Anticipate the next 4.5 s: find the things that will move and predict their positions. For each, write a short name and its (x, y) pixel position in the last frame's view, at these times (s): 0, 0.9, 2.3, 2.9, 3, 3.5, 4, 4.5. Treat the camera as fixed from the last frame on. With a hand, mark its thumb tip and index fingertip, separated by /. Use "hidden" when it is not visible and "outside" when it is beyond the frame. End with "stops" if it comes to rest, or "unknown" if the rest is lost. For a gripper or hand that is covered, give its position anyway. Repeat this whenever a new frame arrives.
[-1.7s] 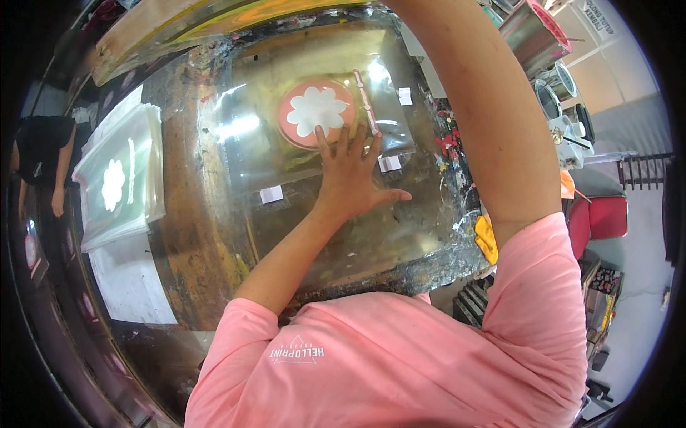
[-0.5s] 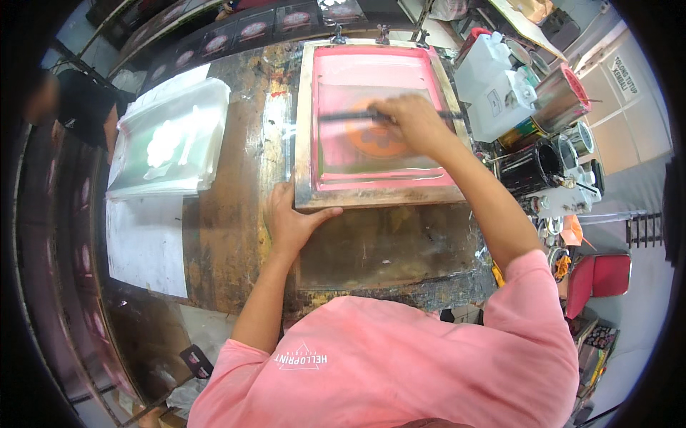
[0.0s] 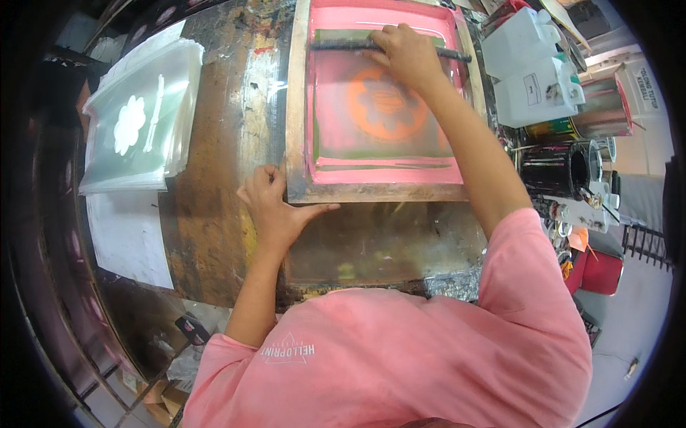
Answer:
wooden screen printing frame: (384, 96) (414, 58) outside outside outside outside outside (426, 61)
black squeegee: (388, 47) (455, 47) outside hidden hidden hidden hidden (450, 30)
clear plastic sheet with flower print: (130, 124) (130, 124) (122, 151) (361, 87) (382, 90) (391, 102) (387, 112) (407, 138)
left hand: (333, 208)/(287, 179) (330, 138)/(259, 89) (153, 139)/(146, 146) (424, 195)/(420, 122) (439, 205)/(437, 133) (447, 221)/(449, 153) (444, 202)/(438, 133) (329, 134)/(278, 84)
right hand: (370, 56)/(376, 41) (401, 38)/(444, 8) outside unknown

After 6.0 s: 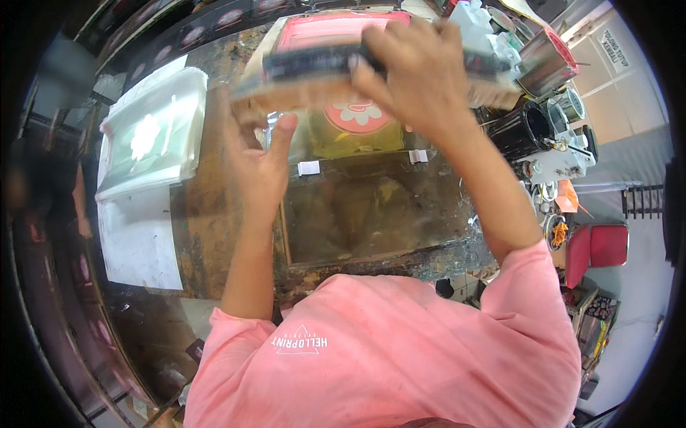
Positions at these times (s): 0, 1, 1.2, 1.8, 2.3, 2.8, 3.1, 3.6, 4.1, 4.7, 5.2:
wooden screen printing frame: (364, 70) outside outside outside (338, 11) (324, 6) (336, 9) (352, 84) (356, 103) (361, 101) (363, 37)
black squeegee: (384, 60) outside outside outside hidden hidden hidden (375, 104) (354, 49) (375, 146) (384, 13)
clear plastic sheet with flower print: (357, 111) (166, 118) (138, 143) (60, 241) (60, 241) (60, 241) hidden hidden hidden hidden hidden
clear plastic sheet with flower print: (144, 137) hidden hidden (148, 143) (305, 103) (357, 101) (356, 103) hidden hidden hidden (358, 105)
left hand: (302, 118)/(243, 89) (118, 170)/(103, 161) (100, 189)/(87, 185) (158, 157)/(156, 153) (377, 172)/(352, 117) (423, 188)/(405, 129) (423, 186)/(406, 128) (320, 163)/(281, 134) (325, 202)/(283, 176) (323, 190)/(282, 165) (312, 138)/(258, 98)
right hand: (351, 68)/(378, 46) outside outside outside outside outside outside (372, 113)/(361, 93) (339, 55)/(343, 47) (356, 157)/(367, 142) (338, 2)/outside

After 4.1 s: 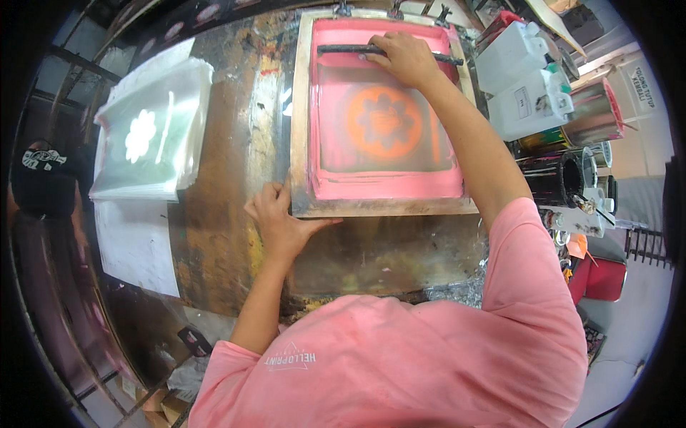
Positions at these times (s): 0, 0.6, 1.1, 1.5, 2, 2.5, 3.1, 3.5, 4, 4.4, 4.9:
wooden screen printing frame: (384, 116) (391, 118) (426, 66) (401, 9) outside outside (422, 16) (394, 11) (401, 25) (397, 62) (386, 114)
black squeegee: (388, 51) (399, 172) (461, 40) (457, 7) outside outside hidden hidden hidden (431, 30) (396, 194)
clear plastic sheet with flower print: hidden hidden (391, 132) (415, 116) (156, 131) (120, 351) (120, 351) (120, 351) (120, 351) hidden hidden
clear plastic sheet with flower print: (140, 135) (140, 135) (140, 135) (140, 135) (145, 138) (149, 141) (306, 109) (382, 116) (383, 117) (383, 136) hidden
left hand: (337, 223)/(293, 189) (336, 210)/(293, 176) (332, 163)/(272, 109) (335, 131)/(296, 99) (101, 173)/(89, 164) (163, 162)/(153, 142) (389, 189)/(363, 138) (458, 213)/(435, 146) (458, 215)/(444, 149) (343, 133)/(302, 94) (338, 216)/(295, 179)
right hand: (370, 56)/(376, 46) (377, 182)/(391, 166) (406, 12)/(450, 12) outside outside outside outside outside outside (389, 21)/outside (368, 208)/(378, 187)

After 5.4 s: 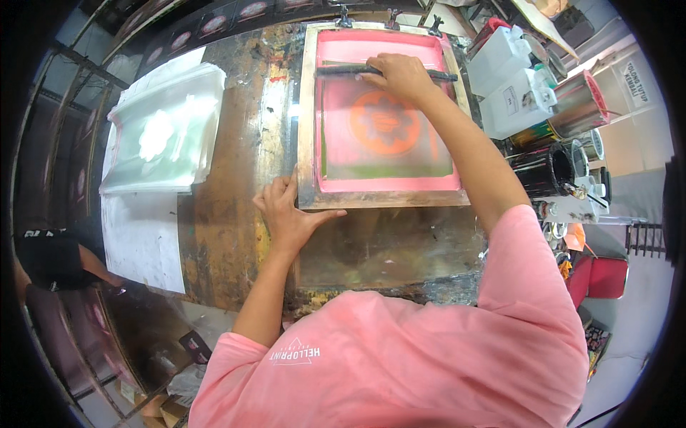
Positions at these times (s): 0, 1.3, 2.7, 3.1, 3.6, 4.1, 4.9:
wooden screen printing frame: (384, 116) (391, 2) (392, 25) (367, 28) (373, 31) (389, 58) (380, 119)
clear plastic sheet with flower print: hidden (306, 98) (112, 335) (112, 335) hidden hidden hidden
clear plastic sheet with flower print: (155, 135) (155, 135) (292, 115) (375, 113) (378, 122) (382, 134) hidden
left hand: (341, 215)/(299, 178) (201, 140)/(180, 123) (399, 186)/(374, 133) (467, 206)/(446, 144) (472, 217)/(452, 155) (324, 108)/(297, 92) (340, 219)/(299, 190)
right hand: (363, 78)/(372, 67) outside outside outside outside (371, 2)/outside (359, 67)/(364, 56)

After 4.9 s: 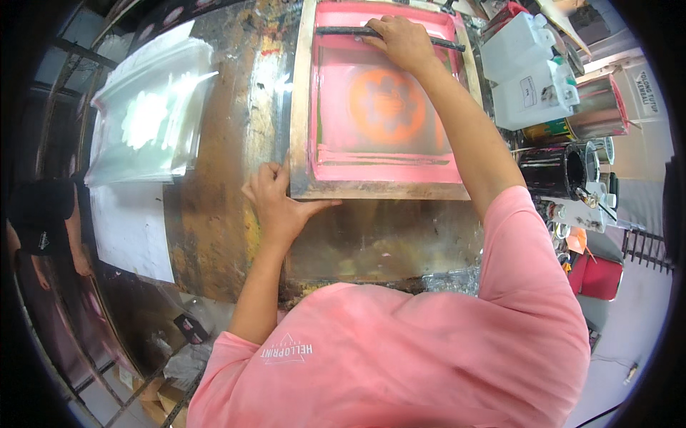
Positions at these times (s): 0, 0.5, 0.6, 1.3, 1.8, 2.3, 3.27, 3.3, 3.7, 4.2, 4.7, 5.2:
wooden screen printing frame: (386, 98) (388, 98) (393, 101) outside outside outside outside outside outside outside (419, 3) (399, 97)
black squeegee: (389, 35) (398, 169) (401, 151) hidden hidden outside hidden hidden hidden hidden hidden (408, 153)
clear plastic sheet with flower print: hidden hidden hidden (396, 112) (185, 84) outside outside outside outside hidden hidden hidden
clear plastic sheet with flower print: (143, 118) (143, 118) (143, 118) (143, 118) (143, 118) (143, 118) (223, 105) (235, 106) (379, 84) (385, 101) (391, 102) hidden
left hand: (336, 204)/(292, 172) (334, 197)/(294, 162) (332, 193)/(292, 161) (343, 172)/(306, 132) (114, 134)/(101, 121) (197, 163)/(177, 137) (326, 123)/(305, 111) (345, 135)/(324, 118) (406, 193)/(388, 123) (407, 210)/(394, 150) (406, 197)/(393, 144) (337, 189)/(292, 151)
right hand: (365, 41)/(371, 29) (374, 178)/(381, 158) (374, 158)/(387, 140) outside unknown

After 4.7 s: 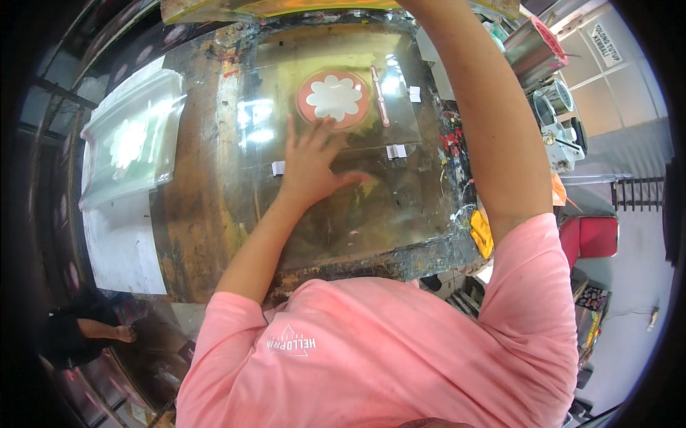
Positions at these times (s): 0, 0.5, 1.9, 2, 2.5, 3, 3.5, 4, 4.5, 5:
wooden screen printing frame: (316, 6) (336, 90) (328, 35) (312, 10) outside outside outside outside outside (298, 5)
black squeegee: hidden (352, 135) (342, 3) outside outside outside outside outside hidden hidden
clear plastic sheet with flower print: (333, 97) hidden (327, 99) (327, 99) (280, 82) (117, 200) (111, 331) (111, 331) (111, 331) hidden
clear plastic sheet with flower print: (129, 141) (129, 141) (129, 141) (129, 141) (129, 141) (126, 148) (123, 154) (129, 146) (194, 117) (318, 87)
left hand: (362, 178)/(341, 132) (298, 181)/(256, 155) (284, 132)/(220, 97) (300, 167)/(248, 133) (208, 127)/(182, 112) (79, 234)/(65, 237) (165, 166)/(157, 163) (104, 154)/(110, 148) (274, 124)/(272, 119) (375, 178)/(346, 119)
right hand: outside (329, 148)/(335, 127) (294, 8)/outside outside outside outside outside outside outside outside

